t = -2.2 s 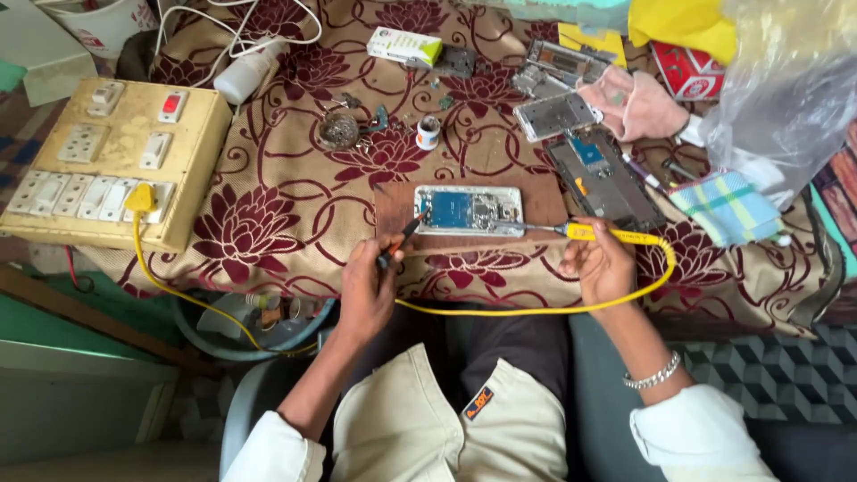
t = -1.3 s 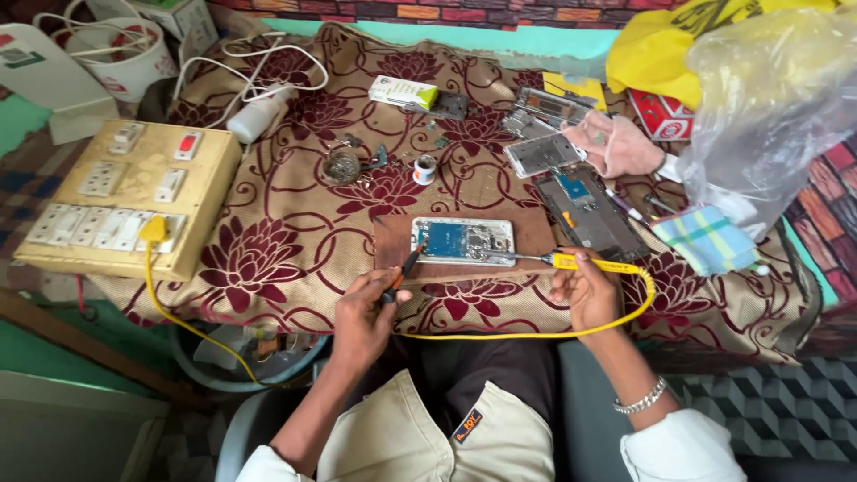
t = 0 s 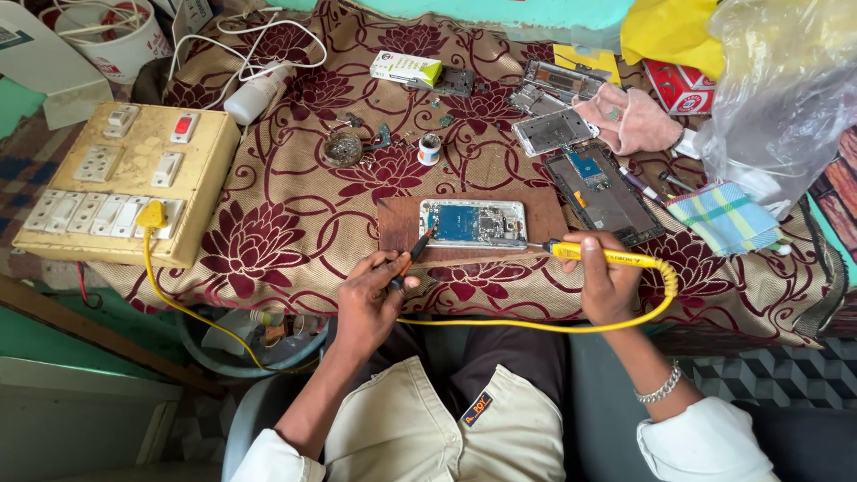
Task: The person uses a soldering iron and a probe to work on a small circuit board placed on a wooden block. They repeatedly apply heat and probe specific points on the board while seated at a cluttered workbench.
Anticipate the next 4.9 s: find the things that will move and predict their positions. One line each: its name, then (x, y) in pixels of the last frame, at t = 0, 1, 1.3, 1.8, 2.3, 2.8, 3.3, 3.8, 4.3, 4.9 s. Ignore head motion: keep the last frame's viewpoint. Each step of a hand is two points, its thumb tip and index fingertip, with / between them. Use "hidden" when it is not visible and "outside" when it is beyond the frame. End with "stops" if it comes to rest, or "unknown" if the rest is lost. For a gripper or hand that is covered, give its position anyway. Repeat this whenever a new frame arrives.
yellow soldering iron: (566, 250) (563, 251) (571, 247) (575, 258) (579, 253) (573, 252) (575, 249) (584, 246) stops
right hand: (587, 241)/(567, 241) (580, 247)/(568, 240) (592, 243)/(575, 239) (598, 247)/(578, 250) (601, 244)/(581, 245) (598, 240)/(576, 245) (600, 235)/(576, 241) (612, 230)/(585, 238) stops

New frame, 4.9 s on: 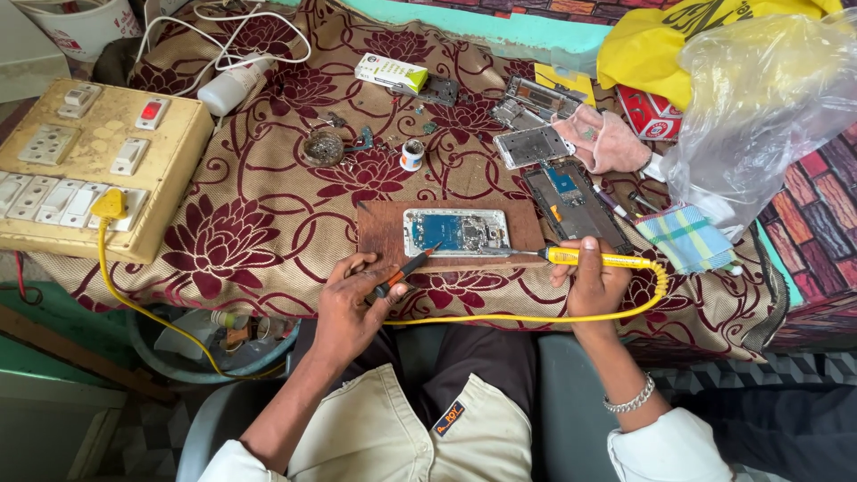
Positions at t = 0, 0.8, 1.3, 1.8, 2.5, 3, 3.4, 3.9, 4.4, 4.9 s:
right hand: (589, 240)/(563, 248) (590, 238)/(566, 245) (586, 236)/(562, 245) (582, 238)/(560, 246) (582, 237)/(558, 245) (587, 239)/(557, 248) (584, 242)/(557, 250) (587, 241)/(559, 250) (584, 245)/(559, 253) (571, 255)/(553, 257)

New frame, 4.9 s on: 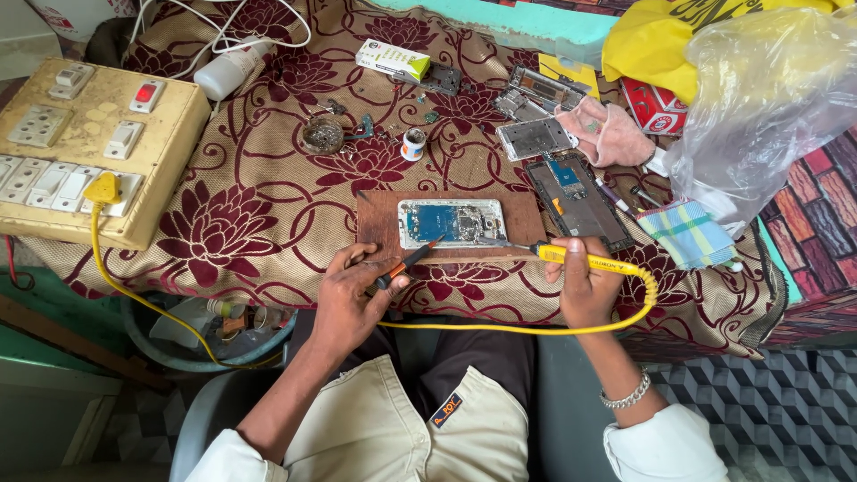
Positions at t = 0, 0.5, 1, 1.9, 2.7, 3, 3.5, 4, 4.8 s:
black and orange probe: (408, 260) (407, 261) (407, 261) (409, 261) (408, 262) (409, 264) (411, 262) (425, 271) (440, 278)
left hand: (404, 286)/(393, 262) (403, 284)/(391, 262) (400, 288)/(390, 264) (403, 288)/(388, 271) (405, 288)/(389, 266) (406, 287)/(390, 265) (407, 289)/(392, 266) (418, 297)/(411, 272) (423, 301)/(432, 270)

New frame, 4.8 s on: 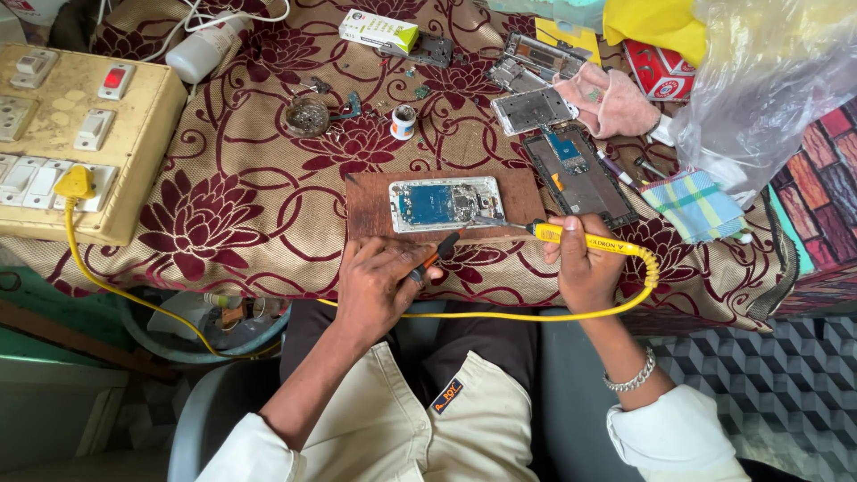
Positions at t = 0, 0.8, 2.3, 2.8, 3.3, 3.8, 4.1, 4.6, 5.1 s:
left hand: (420, 279)/(428, 247) (433, 276)/(432, 248) (435, 266)/(430, 247) stops
right hand: (570, 222)/(553, 225) (571, 222)/(553, 226) (578, 221)/(557, 226) (585, 221)/(563, 226) stops

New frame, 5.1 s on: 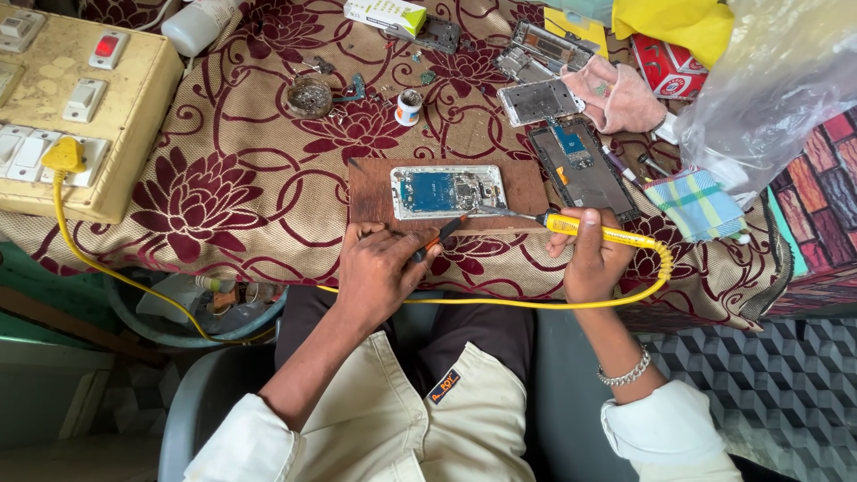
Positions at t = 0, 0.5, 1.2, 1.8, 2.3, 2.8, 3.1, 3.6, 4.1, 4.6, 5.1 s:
yellow soldering iron: (562, 224) (557, 222) (561, 225) (566, 225) (561, 224) (560, 225) (561, 223) (560, 222) (579, 214) stops
right hand: (592, 213)/(565, 215) (582, 212)/(559, 215) (588, 212)/(565, 217) (592, 215)/(568, 217) (588, 213)/(565, 217) (586, 214)/(564, 218) (587, 212)/(564, 217) (586, 209)/(563, 216) (612, 206)/(583, 205) stops

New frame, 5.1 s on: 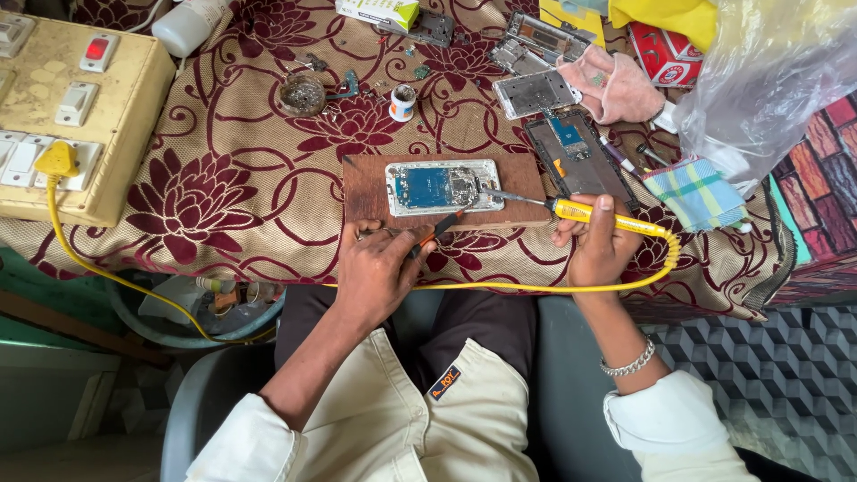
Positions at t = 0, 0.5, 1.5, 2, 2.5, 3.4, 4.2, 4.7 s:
yellow soldering iron: (573, 210) (574, 209) (568, 207) (565, 202) (516, 216) (509, 217) (502, 216) (496, 194)
black and orange probe: (437, 229) (435, 230) (409, 262) (365, 222) (363, 220) (375, 232) (370, 228) (369, 228)
left hand: (430, 247)/(425, 232) (429, 251)/(427, 229) (413, 277)/(403, 261) (363, 238)/(358, 228) (363, 234)/(355, 217) (370, 244)/(367, 233) (365, 240)/(361, 230) (365, 240)/(357, 229)
right hand: (606, 199)/(575, 202) (607, 199)/(577, 201) (608, 190)/(571, 199) (606, 188)/(564, 195) (542, 216)/(516, 201) (529, 220)/(508, 205) (515, 214)/(500, 203) (504, 189)/(489, 183)

